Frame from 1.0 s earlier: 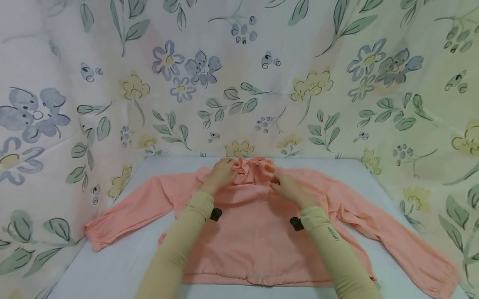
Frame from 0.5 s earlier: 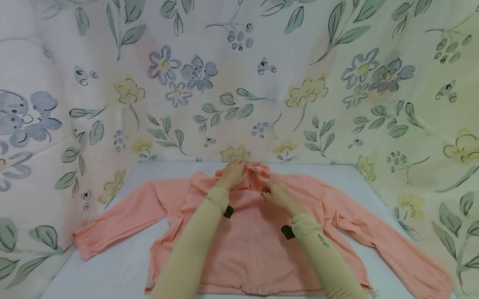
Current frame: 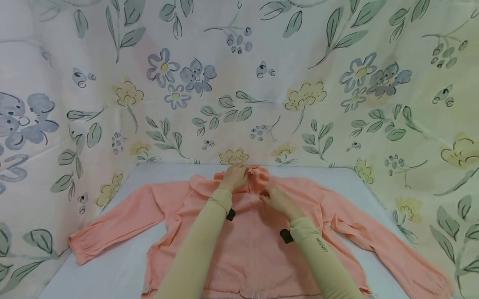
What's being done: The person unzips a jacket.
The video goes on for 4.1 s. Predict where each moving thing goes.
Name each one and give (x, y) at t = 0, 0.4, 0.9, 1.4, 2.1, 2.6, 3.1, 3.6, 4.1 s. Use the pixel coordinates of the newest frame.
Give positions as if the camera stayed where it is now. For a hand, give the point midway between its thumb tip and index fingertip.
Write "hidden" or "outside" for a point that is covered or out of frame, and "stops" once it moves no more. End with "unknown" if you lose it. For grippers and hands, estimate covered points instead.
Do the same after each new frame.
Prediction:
right hand: (260, 198) (258, 198) (251, 185) (251, 180) (251, 179) (251, 179) stops

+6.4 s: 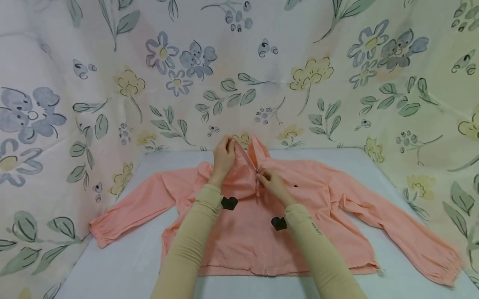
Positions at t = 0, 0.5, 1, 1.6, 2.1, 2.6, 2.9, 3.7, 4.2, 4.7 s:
left hand: (234, 140) (232, 139) (231, 138) (228, 138) (226, 136) (221, 135) (217, 135) (209, 138) (207, 138) (204, 138)
right hand: (257, 178) (257, 180) (258, 181) (259, 185) (259, 190) (260, 192) (260, 193) (263, 195) (265, 199) (267, 201)

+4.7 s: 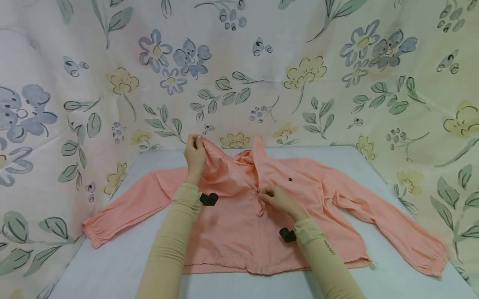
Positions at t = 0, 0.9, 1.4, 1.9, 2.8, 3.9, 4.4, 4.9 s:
left hand: (200, 137) (252, 157) (254, 178) (250, 178) (247, 171) (241, 165) (238, 165) (237, 163)
right hand: (262, 198) (260, 193) (260, 192) (259, 193) (257, 199) (258, 206) stops

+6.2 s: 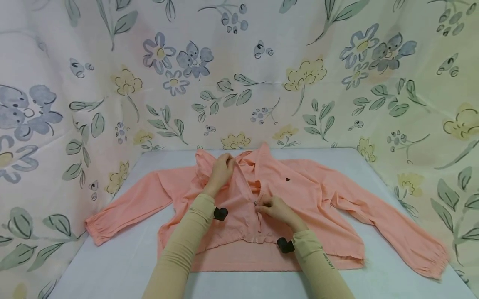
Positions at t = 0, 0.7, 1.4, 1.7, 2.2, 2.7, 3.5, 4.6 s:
left hand: (234, 161) (232, 158) (230, 156) (228, 156) (224, 156) (222, 156) (220, 154) (214, 151)
right hand: (261, 211) (259, 213) (259, 216) (258, 217) (260, 220) (261, 222) (260, 225) (255, 229)

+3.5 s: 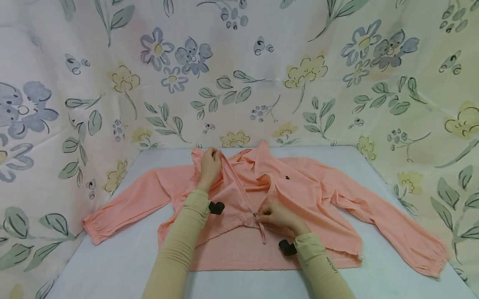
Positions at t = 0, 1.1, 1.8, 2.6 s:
left hand: (219, 152) (213, 149) (209, 148) (217, 155)
right hand: (259, 224) (255, 228) (258, 232) (262, 239)

